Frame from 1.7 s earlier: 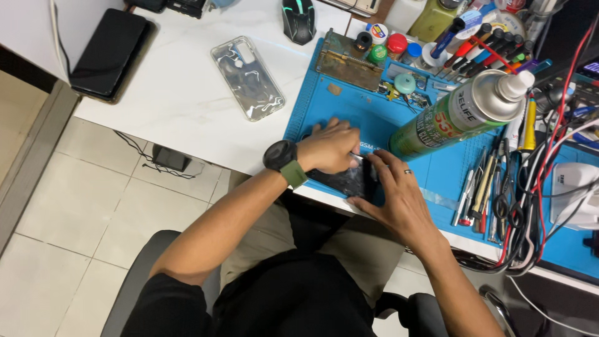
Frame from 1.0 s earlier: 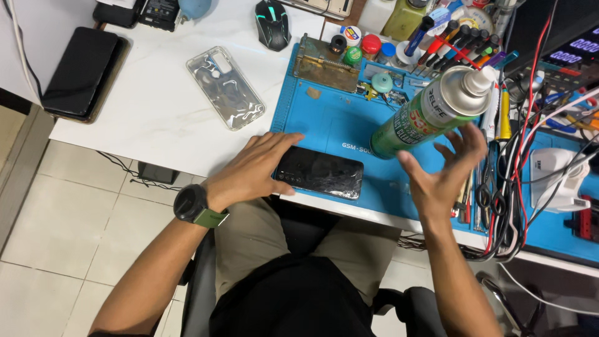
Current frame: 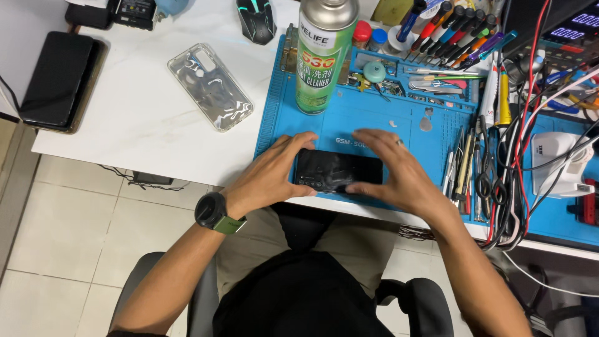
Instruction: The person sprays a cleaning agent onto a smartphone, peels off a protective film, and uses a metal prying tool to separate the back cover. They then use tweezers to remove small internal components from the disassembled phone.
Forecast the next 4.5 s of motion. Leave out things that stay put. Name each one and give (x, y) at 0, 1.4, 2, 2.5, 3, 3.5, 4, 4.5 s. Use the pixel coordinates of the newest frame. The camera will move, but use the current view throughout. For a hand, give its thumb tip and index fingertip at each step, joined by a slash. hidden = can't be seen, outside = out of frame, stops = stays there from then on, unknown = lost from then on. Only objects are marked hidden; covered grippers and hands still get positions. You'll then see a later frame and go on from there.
black phone back cover: (338, 171) (340, 160) (343, 146) (350, 150) (350, 148) (351, 148) (349, 147) (348, 138)
left hand: (310, 198)/(314, 139) (317, 165)/(316, 157) (311, 136)/(297, 154) (312, 136)/(301, 149) (316, 135)/(302, 147) (317, 135)/(303, 148) (317, 135)/(302, 148) (318, 111)/(323, 116)
right hand: (349, 192)/(349, 134) (370, 174)/(362, 157) (380, 141)/(377, 147) (343, 175)/(346, 169) (331, 165)/(330, 170) (333, 163)/(326, 165) (322, 171)/(327, 171) (375, 136)/(370, 126)

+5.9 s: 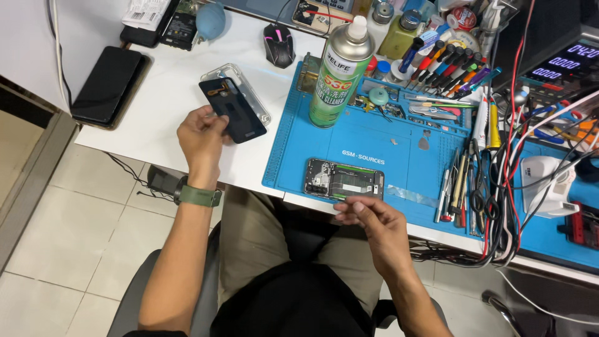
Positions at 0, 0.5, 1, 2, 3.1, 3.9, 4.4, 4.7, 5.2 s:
black phone back cover: (233, 110) (232, 105) (239, 96) (244, 107) (236, 127) (222, 133) stops
clear phone case: (240, 94) (240, 94) (240, 94) (240, 94) (236, 118) (227, 126) stops
small red-handled screwdriver: hidden hidden hidden hidden hidden hidden (467, 222) (548, 183) (486, 198)
beige-handled brush: (459, 182) (459, 182) (459, 182) (459, 182) (459, 182) (457, 163) (460, 162) (460, 162) (466, 172)
left hand: (224, 119)/(215, 111) (236, 119)/(209, 108) (267, 93)/(249, 88) (285, 257)/(283, 258) (243, 155)/(208, 94) (324, 192)/(312, 138) (330, 191)/(313, 139) (330, 188)/(316, 141) (327, 192)/(317, 146)
right hand: (356, 203)/(348, 197) (365, 263)/(355, 258) (356, 267)/(347, 264) (342, 288)/(345, 287) (398, 192)/(407, 171) (451, 211)/(459, 217) (454, 225)/(463, 228) (542, 178)/(545, 171) (463, 192)/(482, 198)

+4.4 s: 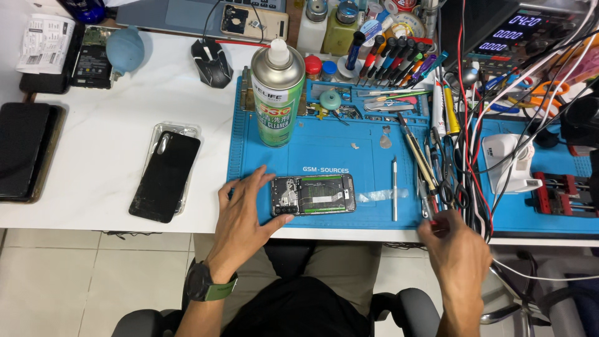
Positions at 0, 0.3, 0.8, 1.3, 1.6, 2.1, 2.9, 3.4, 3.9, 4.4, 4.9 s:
small red-handled screwdriver: (437, 215) (506, 174) (451, 191) (413, 203) hidden hidden (398, 141) (404, 131) (403, 135) (381, 178) (402, 173)
silver craft knife: (394, 189) (394, 189) (394, 189) (400, 173) (364, 187) stops
beige-handled brush: (418, 157) (418, 157) (428, 164) (421, 165) (420, 161) (421, 169) stops
left hand: (293, 218)/(264, 166) (292, 216)/(267, 167) (291, 217)/(270, 171) (291, 218)/(270, 173) (290, 218)/(269, 174) (290, 217)/(270, 174) stops
right hand: (425, 222)/(434, 221) (499, 170)/(501, 161) (429, 185)/(448, 186) (402, 201)/(414, 203) (422, 191)/(432, 182) (404, 194)/(412, 192) (390, 137)/(389, 136) (397, 133)/(397, 129) (401, 127)/(400, 120) (383, 194)/(369, 173) (395, 179)/(388, 171)

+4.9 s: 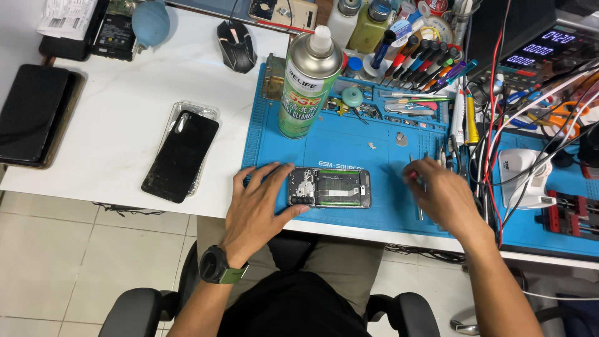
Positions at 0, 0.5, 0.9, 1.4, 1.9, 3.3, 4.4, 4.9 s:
small red-handled screwdriver: (418, 179) (419, 174) (377, 145) (372, 147) (388, 148) (369, 122) (394, 96) (349, 153)
right hand: (411, 183)/(405, 175) (412, 181)/(417, 174) (377, 149)/(376, 146) (381, 147)/(381, 148) (385, 152)/(387, 148) (371, 127)/(369, 118) (386, 92)/(376, 87) (344, 148)/(355, 113)

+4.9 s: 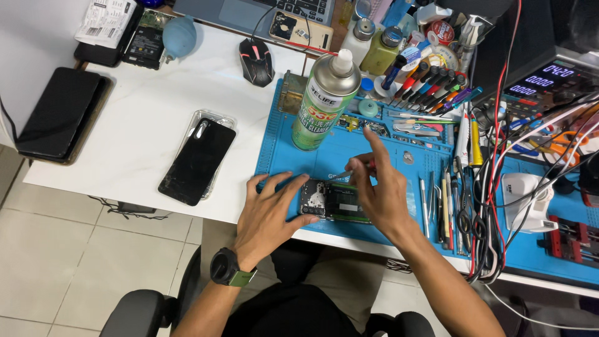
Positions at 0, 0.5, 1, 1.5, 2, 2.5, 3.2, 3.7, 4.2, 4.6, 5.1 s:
green contact cleaner spray can: (325, 101) (325, 101) (325, 101) (325, 101) (325, 101) (325, 101) (325, 101) (323, 101) (238, 45) (240, 51) (241, 57)
small red-handled screwdriver: (360, 168) (351, 170) (337, 169) (339, 173) (336, 172) (336, 170) (337, 169) (342, 169) (344, 170) (337, 173) (340, 167)
left hand: (317, 218)/(308, 178) (317, 219)/(307, 179) (316, 219)/(306, 179) (328, 225)/(312, 188) (369, 269)/(350, 211) (369, 267)/(352, 210) (367, 260)/(353, 212) (321, 144)/(274, 83) (263, 89)/(216, 58) (263, 94)/(217, 56) (346, 246)/(348, 225)
right hand: (355, 163)/(368, 130) (342, 163)/(346, 141) (335, 160)/(324, 149) (339, 167)/(331, 161) (328, 162)/(332, 157) (335, 164)/(333, 152) (341, 167)/(333, 155) (338, 165)/(337, 160) (344, 165)/(341, 158) (333, 170)/(337, 154) (347, 163)/(337, 156)

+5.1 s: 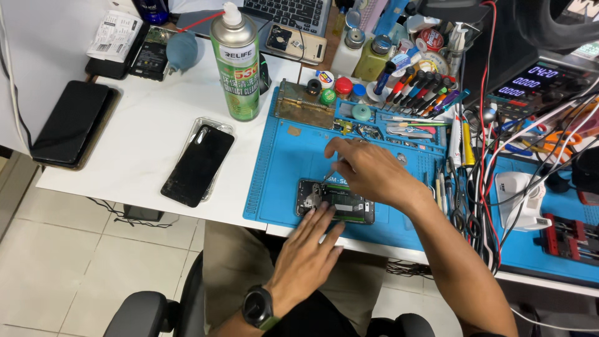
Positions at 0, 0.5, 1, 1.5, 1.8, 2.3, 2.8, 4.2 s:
small red-handled screwdriver: (334, 168) (333, 172) (344, 153) (341, 145) (342, 161) (333, 173) (323, 176) (322, 173)
left hand: (341, 245)/(342, 224) (343, 253)/(341, 223) (316, 178)/(314, 169) (322, 150)/(317, 149) (317, 148)/(312, 149) (308, 157)/(319, 148) (311, 193)/(314, 187) (312, 191)/(313, 186)
right hand: (340, 164)/(331, 158) (332, 163)/(333, 167) (352, 151)/(344, 151) (349, 142)/(343, 142) (348, 158)/(341, 160) (341, 170)/(333, 173) (326, 171)/(320, 171) (323, 171)/(312, 161)

